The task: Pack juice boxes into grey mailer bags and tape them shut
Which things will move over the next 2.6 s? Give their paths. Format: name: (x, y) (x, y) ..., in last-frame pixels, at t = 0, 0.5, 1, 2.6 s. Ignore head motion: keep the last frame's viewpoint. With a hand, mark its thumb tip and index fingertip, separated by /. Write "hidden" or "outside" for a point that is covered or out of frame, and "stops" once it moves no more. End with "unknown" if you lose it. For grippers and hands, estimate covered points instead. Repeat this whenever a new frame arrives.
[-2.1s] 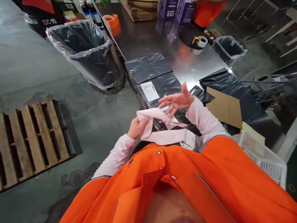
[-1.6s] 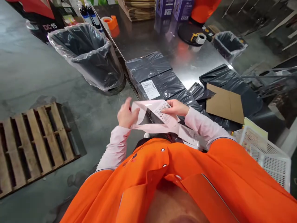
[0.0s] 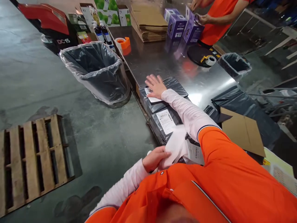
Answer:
white label backing strip: (175, 146) (140, 114) (195, 145) (261, 207)
white shipping label: (152, 96) (164, 105) hidden hidden
left hand: (172, 151)/(169, 150) (104, 86)/(112, 85) (206, 134)/(197, 111) unknown
right hand: (147, 94)/(147, 82) (164, 148)/(158, 155) (224, 167)/(236, 171) (292, 211)/(284, 210)

